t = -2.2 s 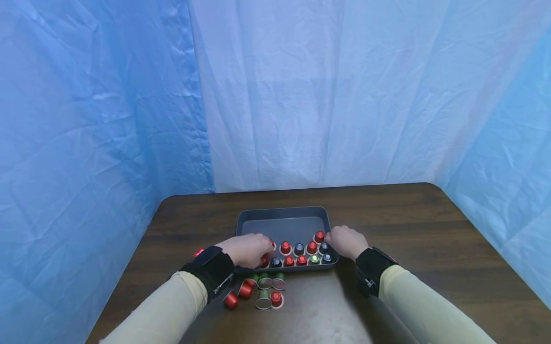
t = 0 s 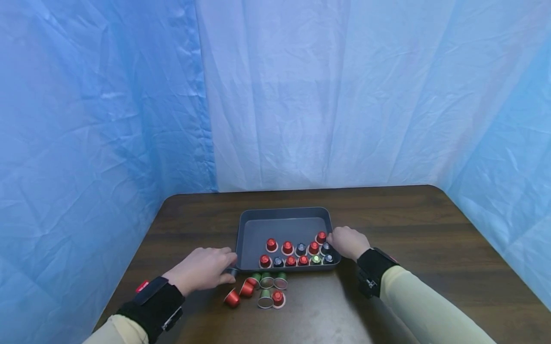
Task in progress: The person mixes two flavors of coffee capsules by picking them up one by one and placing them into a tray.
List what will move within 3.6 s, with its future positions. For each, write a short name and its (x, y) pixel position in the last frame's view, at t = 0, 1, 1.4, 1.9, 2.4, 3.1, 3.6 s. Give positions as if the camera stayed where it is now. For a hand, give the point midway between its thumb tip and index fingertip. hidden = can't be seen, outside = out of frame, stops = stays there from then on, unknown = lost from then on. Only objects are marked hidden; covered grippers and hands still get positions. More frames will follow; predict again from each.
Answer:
dark blue coffee capsule: (231, 272) (225, 279) (222, 280) (219, 277) (217, 268) (222, 250) (234, 238)
left hand: (231, 276) (223, 283) (222, 283) (222, 279) (220, 268) (222, 253) (234, 242)

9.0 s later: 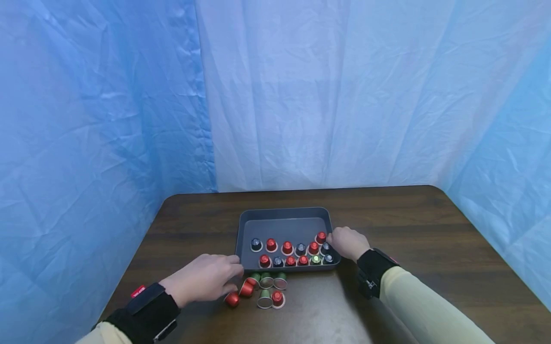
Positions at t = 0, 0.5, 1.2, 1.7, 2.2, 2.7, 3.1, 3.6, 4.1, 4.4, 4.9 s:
red coffee capsule: (232, 299) (234, 300) (234, 297) (234, 295) (231, 295) (227, 294) (227, 286) (229, 268) (238, 255) (241, 248) (247, 248)
left hand: (236, 286) (231, 295) (236, 300) (236, 300) (234, 299) (232, 297) (231, 286) (229, 272) (236, 258) (240, 252) (248, 252)

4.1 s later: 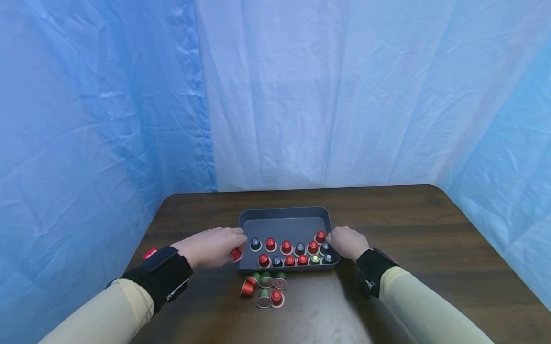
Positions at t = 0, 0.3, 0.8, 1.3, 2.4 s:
red coffee capsule: (237, 254) (240, 248) (246, 248) (251, 254) (252, 258)
left hand: (235, 258) (239, 252) (247, 251) (251, 259) (252, 261)

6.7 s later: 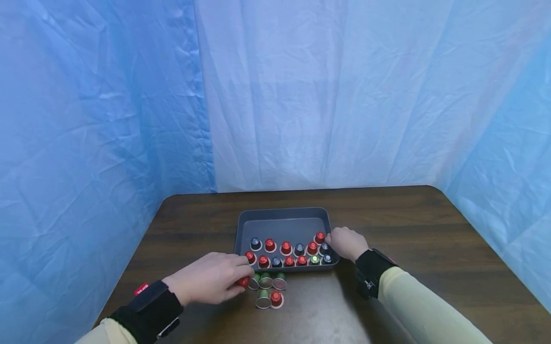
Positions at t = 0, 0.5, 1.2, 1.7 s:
red coffee capsule: (243, 282) (241, 263) (237, 246) (244, 233)
left hand: (246, 286) (245, 268) (241, 250) (245, 237)

